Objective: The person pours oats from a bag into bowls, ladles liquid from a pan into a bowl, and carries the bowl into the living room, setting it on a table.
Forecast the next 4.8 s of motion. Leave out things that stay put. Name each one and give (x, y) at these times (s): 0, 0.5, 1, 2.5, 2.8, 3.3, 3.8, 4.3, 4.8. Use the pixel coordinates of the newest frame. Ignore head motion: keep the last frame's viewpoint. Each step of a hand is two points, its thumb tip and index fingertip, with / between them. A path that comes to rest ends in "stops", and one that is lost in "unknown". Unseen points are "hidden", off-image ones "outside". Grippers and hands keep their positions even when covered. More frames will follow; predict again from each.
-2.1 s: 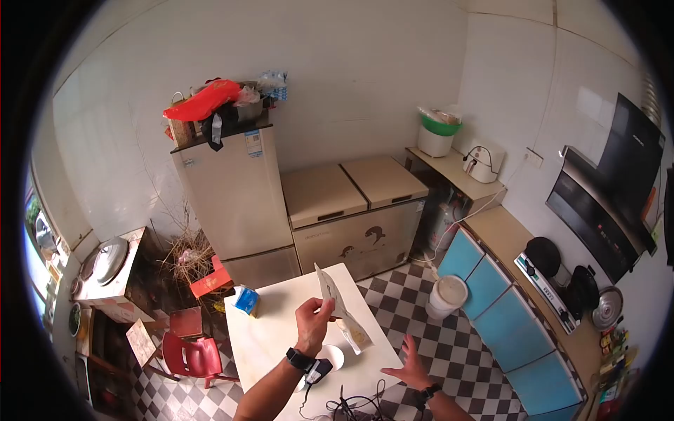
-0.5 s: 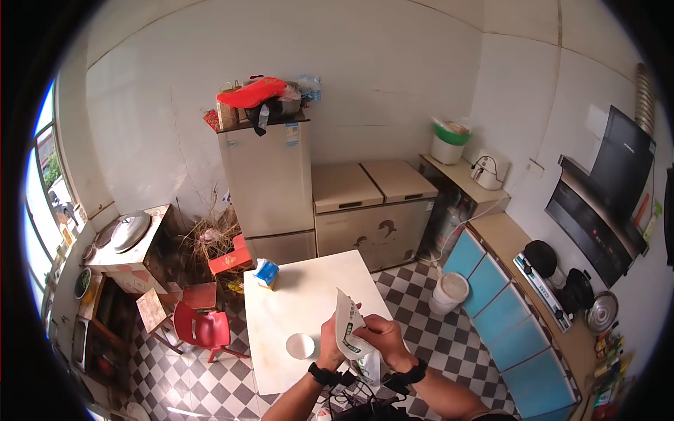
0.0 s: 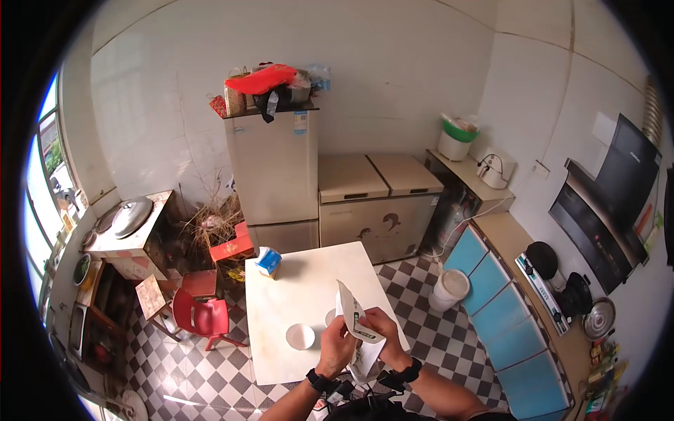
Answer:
white printed bag of oats: (359, 332) (364, 332) (372, 328) (367, 325) (374, 332) (363, 329) (376, 328) (376, 322) (377, 316)
left hand: (360, 327)/(356, 319) (347, 331)/(345, 330) (351, 334)/(345, 334) (360, 322)/(358, 322) (359, 315)/(360, 313) (336, 343)/(325, 322) (356, 342)/(350, 328) (365, 338)/(359, 327) (337, 367)/(331, 366)
right hand: (361, 323)/(356, 319) (379, 311)/(375, 310) (394, 303)/(385, 299) (368, 345)/(376, 328) (373, 348)/(377, 331) (379, 348)/(380, 334) (385, 353)/(387, 338) (390, 334)/(390, 321) (389, 324)/(391, 311)

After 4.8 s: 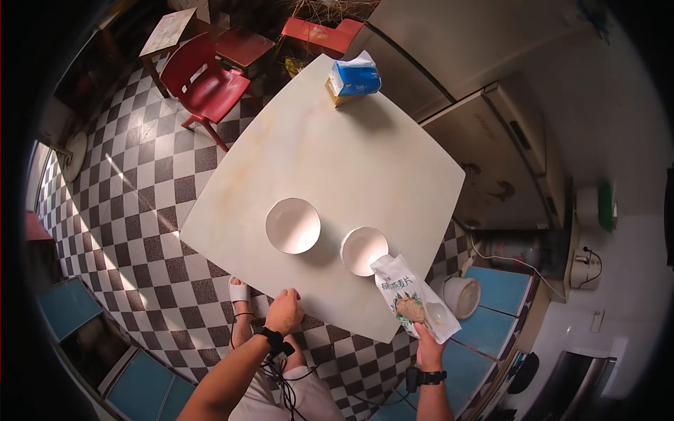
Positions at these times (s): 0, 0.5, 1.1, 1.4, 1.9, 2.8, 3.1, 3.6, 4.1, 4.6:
left hand: (301, 310)/(296, 299) (266, 289)/(254, 276) (260, 287)/(254, 276) (255, 284)/(252, 278) (260, 287)/(254, 278) (258, 281)/(254, 274) (263, 286)/(255, 275) stops

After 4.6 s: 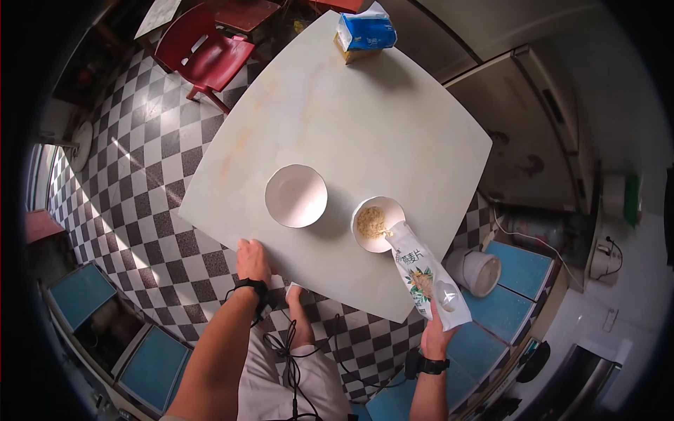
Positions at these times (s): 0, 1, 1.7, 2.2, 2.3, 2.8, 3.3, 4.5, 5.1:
right hand: (432, 306)/(451, 296) (431, 305)/(450, 294) (430, 305)/(448, 295) (430, 305)/(449, 294) (430, 305)/(449, 295) (430, 307)/(447, 296) (430, 306)/(447, 296) (427, 308)/(443, 299) (421, 307)/(437, 295)

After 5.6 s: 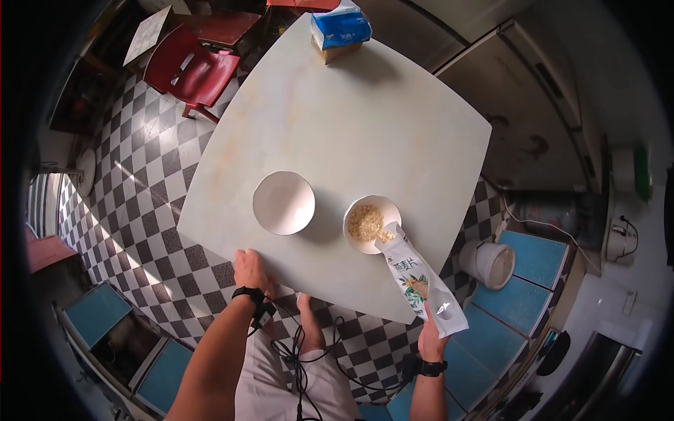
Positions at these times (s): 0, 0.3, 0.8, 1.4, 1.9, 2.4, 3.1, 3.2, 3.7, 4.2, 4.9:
white printed bag of oats: (420, 279) (422, 280) (410, 287) (358, 266) (354, 264) (351, 260) (347, 260) (346, 259) (336, 257) (340, 257) (345, 258)
left hand: (254, 257)/(253, 261) (257, 263)/(253, 262) (264, 272)/(252, 262) (211, 237)/(197, 220) stops
right hand: (426, 310)/(442, 301) (427, 309)/(442, 296) (409, 309)/(421, 291) (365, 300)/(387, 287) (358, 301)/(390, 290) (366, 298)/(383, 288) (362, 299)/(374, 288) (364, 302)/(375, 292) (359, 293)/(357, 291) (353, 300)/(371, 286) (356, 296)/(375, 285)

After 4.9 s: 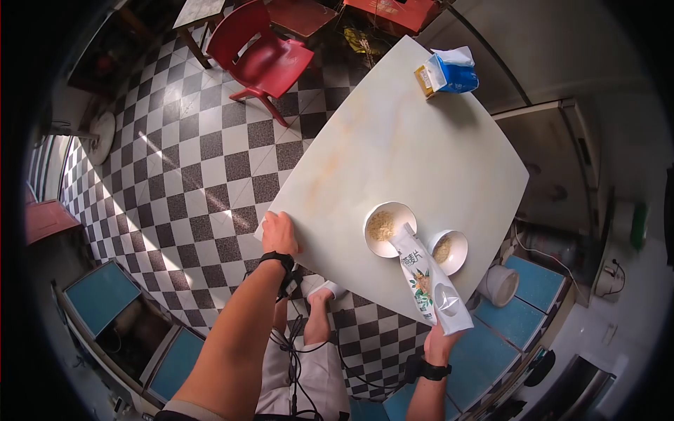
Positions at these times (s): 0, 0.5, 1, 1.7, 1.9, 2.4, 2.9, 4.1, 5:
right hand: (439, 310)/(451, 302) (447, 310)/(446, 305) (447, 310)/(447, 307) (453, 310)/(449, 305) (453, 311)/(448, 307) (454, 313)/(449, 309) (440, 312)/(452, 306) stops

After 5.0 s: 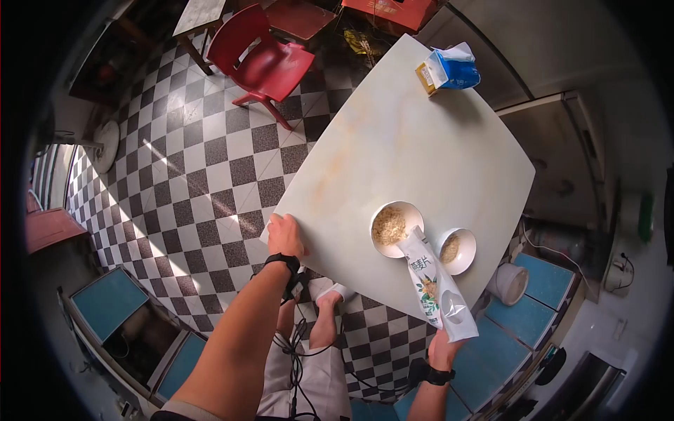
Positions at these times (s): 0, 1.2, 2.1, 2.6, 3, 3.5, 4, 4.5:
white printed bag of oats: (435, 285) (506, 344) hidden hidden hidden hidden hidden hidden
left hand: (302, 250)/(290, 226) (319, 269)/(309, 253) unknown
right hand: (446, 314)/(457, 306) (484, 338)/(482, 323) (498, 390)/(481, 369) (499, 314)/(506, 289) outside/(594, 416) outside unknown

